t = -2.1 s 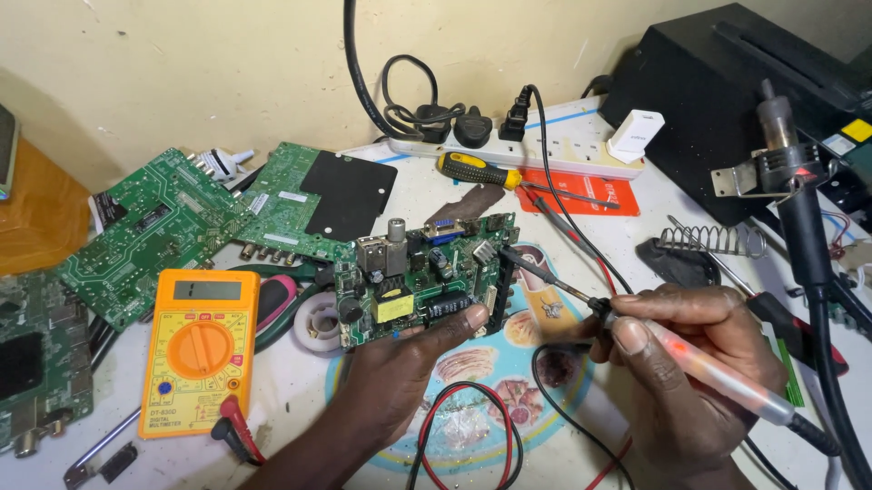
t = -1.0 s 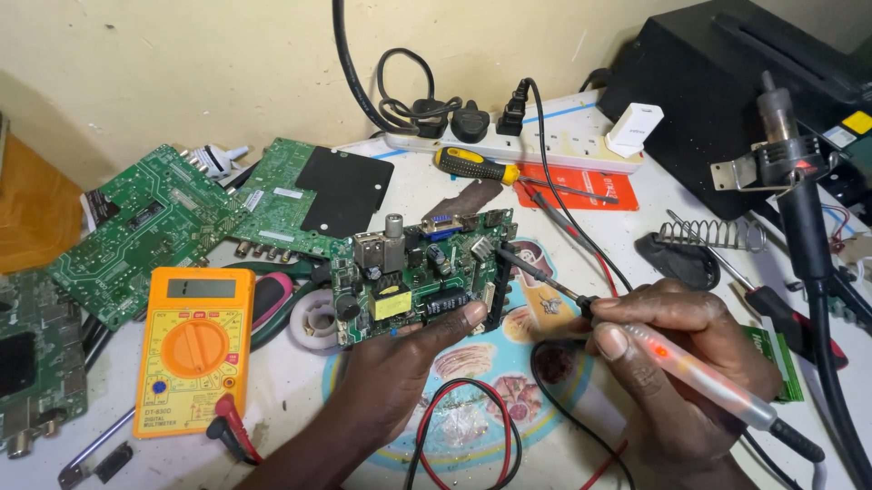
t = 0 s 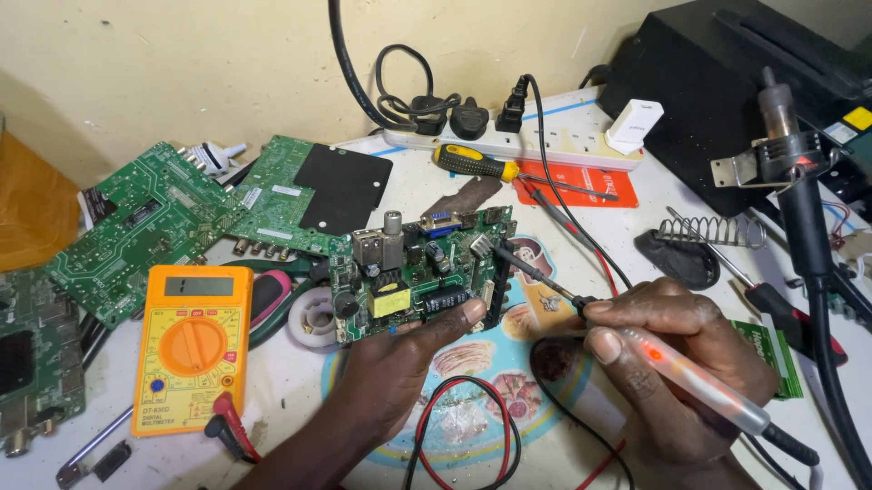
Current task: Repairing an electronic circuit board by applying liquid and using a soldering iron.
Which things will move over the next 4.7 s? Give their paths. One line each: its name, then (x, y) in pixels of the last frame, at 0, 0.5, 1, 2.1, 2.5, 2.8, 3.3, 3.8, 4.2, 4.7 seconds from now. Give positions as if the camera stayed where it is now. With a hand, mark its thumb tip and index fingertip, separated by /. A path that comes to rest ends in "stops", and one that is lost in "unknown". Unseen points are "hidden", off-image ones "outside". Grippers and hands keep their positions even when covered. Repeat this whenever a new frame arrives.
soldering iron with translucent handle: (659, 355) (658, 360) (665, 360) (606, 362) stops
left hand: (476, 315)/(473, 295) (475, 317)/(474, 295) (475, 315)/(473, 296) (460, 287)/(423, 326) (466, 295)/(396, 347) (463, 295)/(385, 350) stops
right hand: (601, 332)/(610, 310) (600, 340)/(602, 313) (612, 342)/(616, 321) (561, 331)/(581, 326) (565, 325)/(567, 338) (573, 322)/(593, 332) (571, 318)/(568, 333) (565, 329)/(590, 323) (564, 326)/(587, 324) (567, 325)/(598, 319)

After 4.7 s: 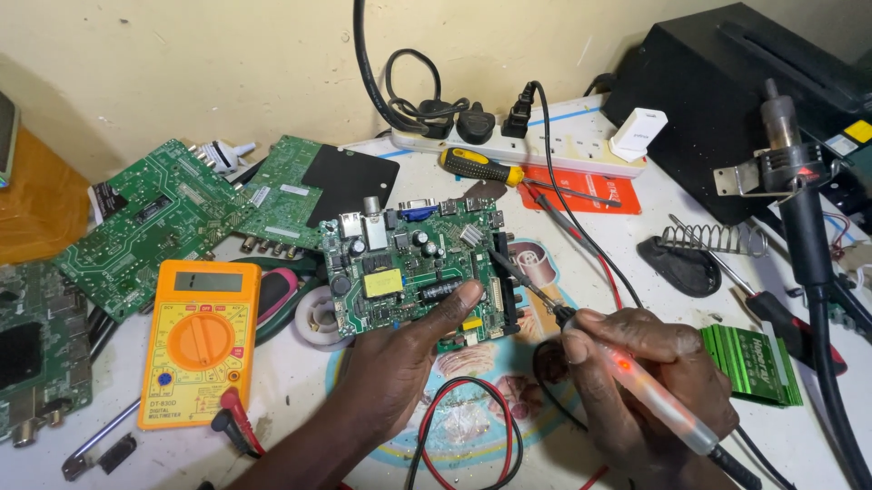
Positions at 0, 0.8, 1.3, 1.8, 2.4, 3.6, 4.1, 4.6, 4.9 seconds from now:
green circuit board with yellow transformer: (417, 271) (423, 274) (415, 267) (426, 264) (447, 278) (471, 287) stops
soldering iron with translucent handle: (624, 366) (620, 368) outside outside (838, 273) stops
clear plastic bottle with white cap: hidden hidden hidden hidden hidden hidden hidden (2, 18) (356, 241)
left hand: (471, 302)/(398, 354) (485, 296)/(444, 312) (474, 294)/(455, 308) (481, 299)/(425, 337) (501, 319)/(473, 260) unknown
right hand: (578, 329)/(608, 324) (591, 321)/(584, 358) outside (864, 243)/(860, 251) (537, 400)/(564, 242) (656, 276)/(635, 260) (579, 328)/(570, 324) (584, 305)/(583, 310) (582, 303)/(586, 313)

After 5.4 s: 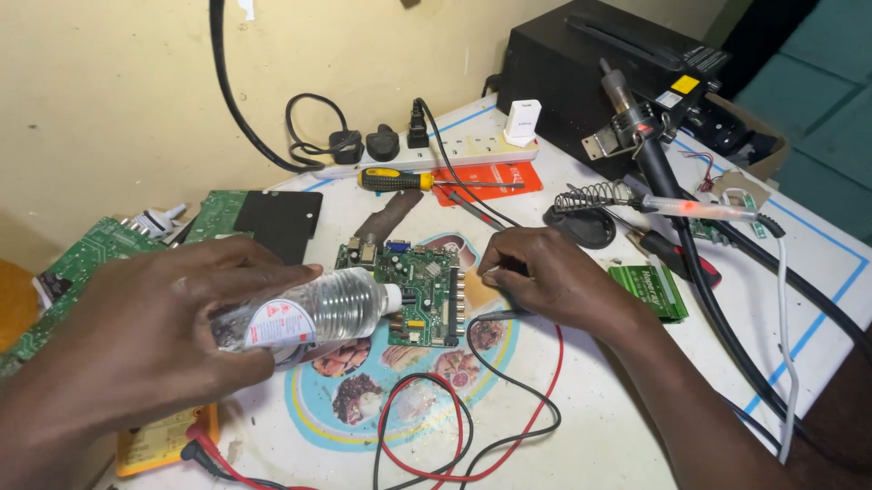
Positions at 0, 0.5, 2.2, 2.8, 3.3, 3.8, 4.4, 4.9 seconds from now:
green circuit board with yellow transformer: (409, 289) (409, 289) (409, 289) (394, 278) (394, 274) (392, 276) (383, 266) (392, 273)
clear plastic bottle with white cap: (307, 313) (310, 321) hidden hidden hidden hidden hidden outside
left hand: (268, 349)/(320, 269) (277, 363)/(326, 277) outside (430, 340)/(421, 300) (418, 347)/(413, 322) (432, 343)/(419, 308) (422, 330)/(410, 276) (347, 306)/(343, 303)
right hand: (486, 275)/(486, 282) (483, 276)/(484, 282) (461, 285)/(426, 282) (449, 284)/(433, 257) (450, 284)/(433, 269) (453, 298)/(426, 283) (403, 265)/(424, 282) (450, 284)/(404, 212)

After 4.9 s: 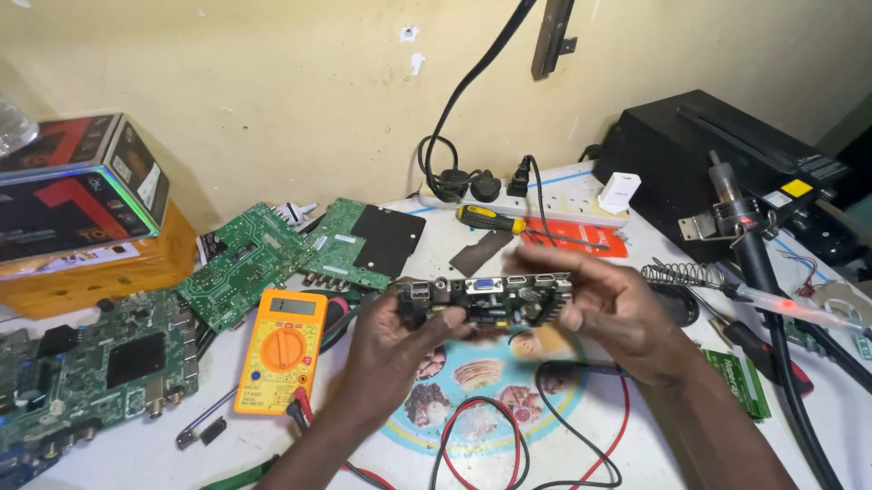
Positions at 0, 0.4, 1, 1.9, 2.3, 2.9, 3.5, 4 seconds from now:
green circuit board with yellow transformer: (484, 299) (477, 299) (520, 343) (528, 352) (522, 342) (481, 329) (459, 309) (484, 290)
left hand: (455, 316)/(447, 313) (450, 305)/(440, 293) (468, 374)/(472, 359) (480, 393)/(466, 374) (486, 382)/(478, 374) (478, 344)/(481, 335) (460, 327)/(460, 316) (457, 328)/(470, 332)
right hand: (561, 316)/(519, 249) (606, 292)/(524, 294) (585, 267)/(565, 265) (617, 270)/(592, 269) (594, 265)/(580, 274) (533, 294)/(516, 263) (512, 307)/(508, 285) (544, 283)/(545, 284)

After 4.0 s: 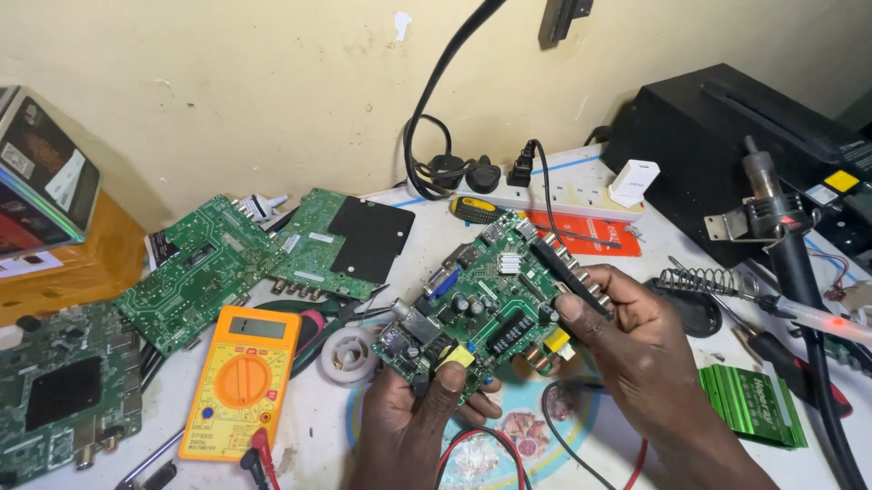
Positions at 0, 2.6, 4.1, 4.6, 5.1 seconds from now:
green circuit board with yellow transformer: (488, 306) (475, 347) (483, 344) (490, 343) (489, 347)
left hand: (457, 358)/(471, 355) outside/(392, 362) unknown
right hand: (563, 304)/(562, 303) (560, 316)/(542, 287) (563, 314)/(541, 281) (570, 313)/(551, 279) (580, 315)/(559, 282)

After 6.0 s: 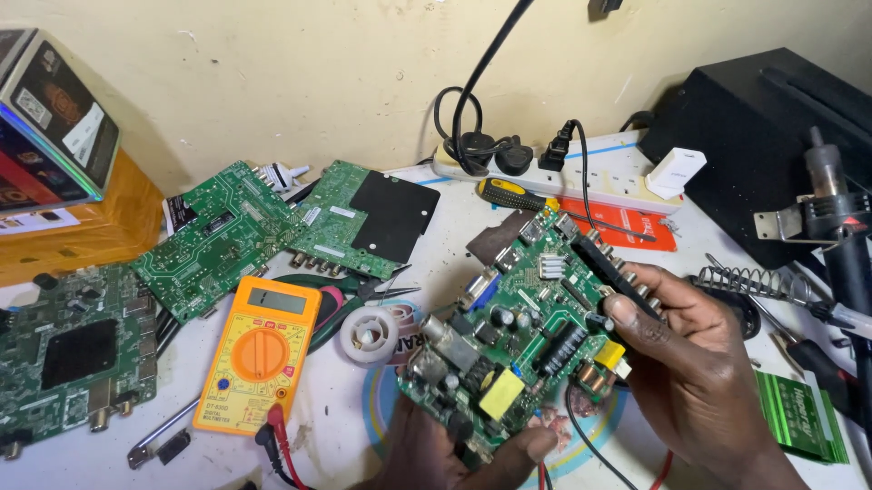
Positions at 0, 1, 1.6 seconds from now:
green circuit board with yellow transformer: (520, 333) (498, 313) (495, 314)
left hand: (539, 432)/(469, 331) (435, 320)/(440, 325) (432, 320)/(441, 322)
right hand: (617, 307)/(596, 276) (554, 300)/(551, 280) (549, 301)/(546, 295)

